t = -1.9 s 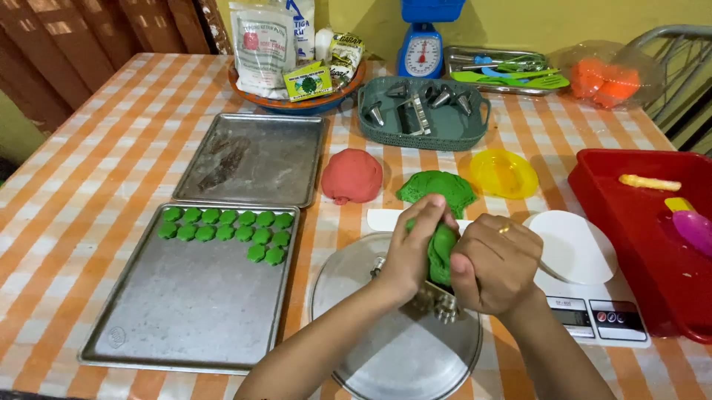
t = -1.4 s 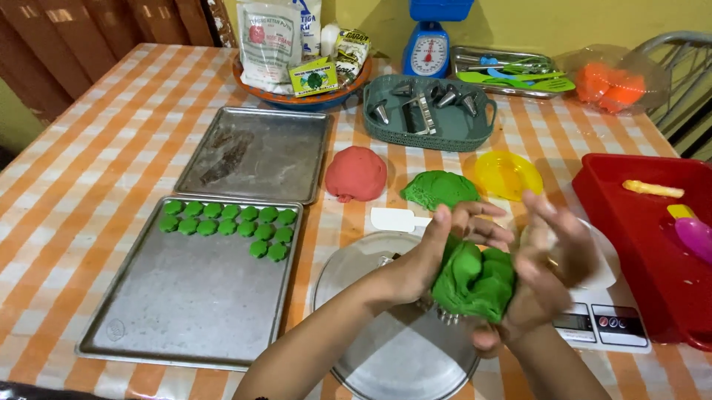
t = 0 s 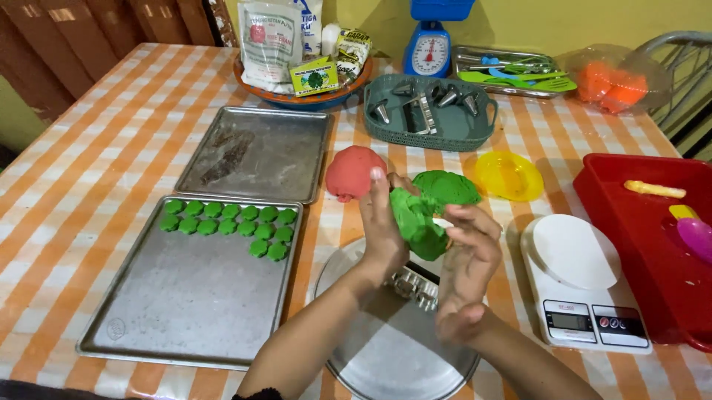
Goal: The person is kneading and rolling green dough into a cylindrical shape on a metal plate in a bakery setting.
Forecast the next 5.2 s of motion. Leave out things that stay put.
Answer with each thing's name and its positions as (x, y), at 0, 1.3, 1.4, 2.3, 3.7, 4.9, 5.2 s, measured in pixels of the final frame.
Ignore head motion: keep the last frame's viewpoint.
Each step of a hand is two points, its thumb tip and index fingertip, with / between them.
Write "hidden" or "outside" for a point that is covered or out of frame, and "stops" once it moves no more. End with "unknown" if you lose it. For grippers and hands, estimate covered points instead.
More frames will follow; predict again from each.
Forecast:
green dough lump: (419, 222) (372, 170) (376, 173) (372, 179) (479, 221) (487, 214) (456, 224)
metal multi-flower cookie cutter: (415, 286) (419, 287) (441, 293) (482, 268) (496, 274) stops
left hand: (372, 171)/(411, 195) (366, 163)/(342, 188) (373, 169)/(342, 189) (369, 176)/(329, 200) (489, 256)/(436, 257) (494, 238)/(468, 178) (488, 249)/(450, 193)
right hand: (481, 308)/(451, 234) (404, 283)/(421, 282) (422, 284)/(430, 280) (447, 221)/(457, 229) (570, 194)/(523, 163) (503, 186)/(497, 189) (487, 222)/(453, 209)

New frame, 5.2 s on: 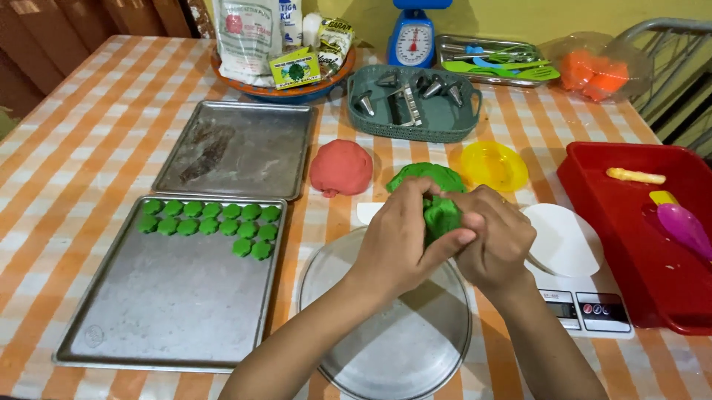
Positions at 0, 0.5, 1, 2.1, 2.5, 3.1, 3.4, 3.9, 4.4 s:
green dough lump: (442, 218) (461, 246) (432, 214) (436, 219) (449, 241) (455, 232) (472, 226) (498, 246) (531, 247)
left hand: (474, 243)/(436, 187) (453, 221)/(462, 232) (434, 220)/(431, 197) (456, 216)/(423, 215) (464, 237)/(438, 224) (477, 250)/(448, 195) (473, 240)/(460, 219) (494, 269)/(479, 240) (509, 283)/(509, 233)
right hand: (472, 216)/(438, 203) (565, 246)/(530, 191) (470, 223)/(444, 214) (474, 209)/(462, 203) (498, 230)/(445, 201) (497, 221)/(472, 230) (528, 203)/(481, 171) (553, 238)/(497, 232) (637, 226)/(583, 237)

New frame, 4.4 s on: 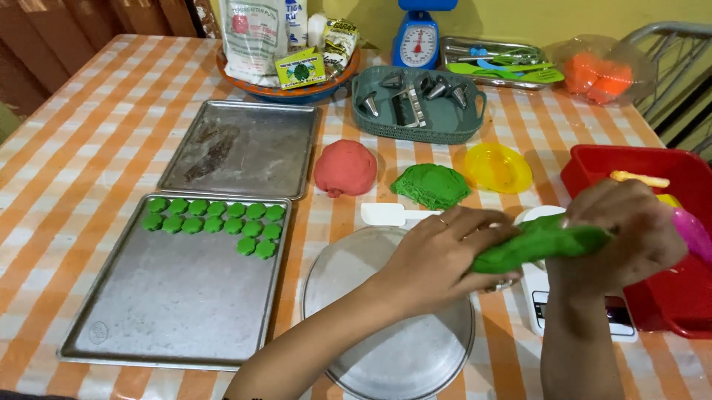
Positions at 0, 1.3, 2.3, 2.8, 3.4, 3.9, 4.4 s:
green dough lump: (540, 243) (516, 246) (512, 243) (466, 209) (449, 217) (388, 304) (390, 302)
left hand: (518, 279)/(517, 230) (492, 264)/(503, 244) (512, 287)/(500, 212) (465, 217)/(457, 197) (449, 194)/(440, 181) (371, 262)/(378, 250) (340, 242)/(351, 226)
right hand: (646, 223)/(592, 234) (593, 242)/(541, 243) (599, 212)/(560, 227) (472, 225)/(470, 199) (464, 198)/(460, 217) (397, 273)/(411, 268) (346, 249)/(351, 222)

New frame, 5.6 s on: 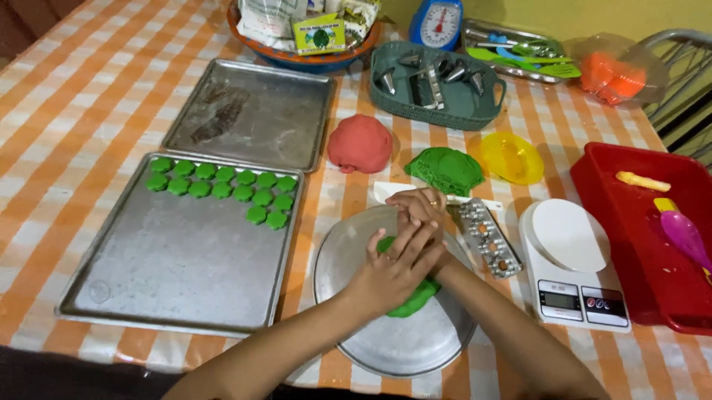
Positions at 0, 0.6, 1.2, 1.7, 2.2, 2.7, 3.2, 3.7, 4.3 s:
green dough lump: (411, 291) (432, 270) (411, 286) (410, 258) (406, 306) (422, 287) (428, 306) (409, 331) (402, 304)
left hand: (422, 257)/(443, 244) (410, 291)/(436, 286) (412, 284)/(413, 269) (396, 303)/(407, 294) (389, 284)/(401, 266) (390, 283)/(400, 263) (447, 330)/(457, 271) (457, 321)/(434, 249) (366, 220)/(355, 184)
right hand: (402, 204)/(389, 202) (354, 262)/(355, 224) (366, 238)/(361, 218) (423, 232)/(433, 248) (405, 270)/(398, 274) (362, 302)/(348, 258) (439, 234)/(420, 230) (414, 271)/(404, 239) (371, 290)/(378, 229)

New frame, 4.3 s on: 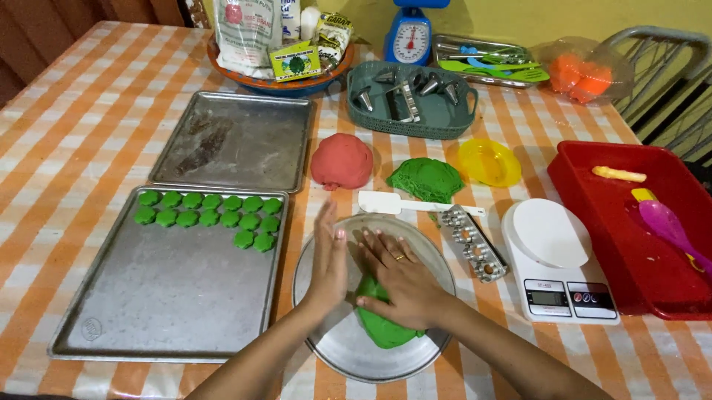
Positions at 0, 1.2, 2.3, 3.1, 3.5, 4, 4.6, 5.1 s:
green dough lump: (386, 311) (416, 305) hidden (370, 279) (404, 267) (391, 278) (393, 299) (393, 302)
left hand: (339, 233)/(330, 199) (411, 299)/(427, 276) (414, 291)/(433, 275) (419, 328)/(435, 284) (395, 287)/(404, 264) (376, 320)/(380, 273) (377, 323)/(381, 285) (386, 288)/(380, 277)
right hand: (354, 301)/(357, 240) (341, 287)/(334, 233) (354, 251)/(344, 226) (360, 255)/(348, 248) (330, 290)/(316, 272) (403, 246)/(397, 224) (371, 264)/(365, 233) (379, 264)/(371, 236)

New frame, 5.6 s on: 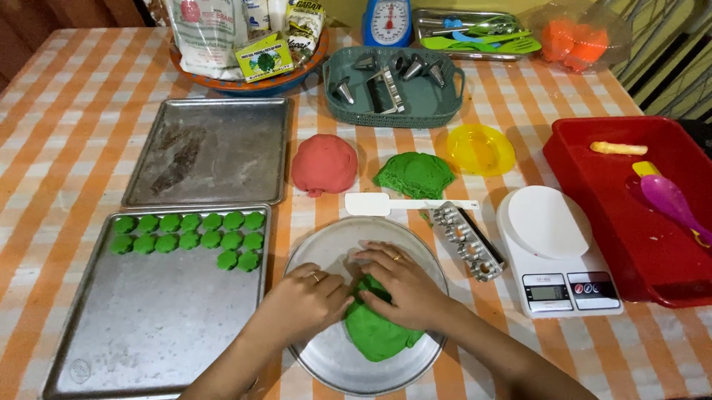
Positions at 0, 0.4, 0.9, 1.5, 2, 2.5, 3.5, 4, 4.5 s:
green dough lump: (379, 326) (401, 339) (367, 275) (365, 306) (374, 322) (375, 331) (358, 311) (358, 308) (374, 300)
left hand: (350, 296)/(340, 296) (350, 294)/(329, 296) (332, 281)/(324, 283) (350, 286)/(358, 262) (385, 362)/(383, 273) (387, 342)/(382, 269) (319, 267)/(273, 206) (324, 269)/(280, 209) (318, 284)/(281, 214)
right hand: (359, 294)/(358, 274) (353, 307)/(380, 301) (356, 251)/(376, 260) (364, 311)/(379, 313) (327, 292)/(328, 263) (341, 296)/(342, 254) (299, 284)/(287, 254) (321, 287)/(322, 282) (308, 307)/(318, 300)

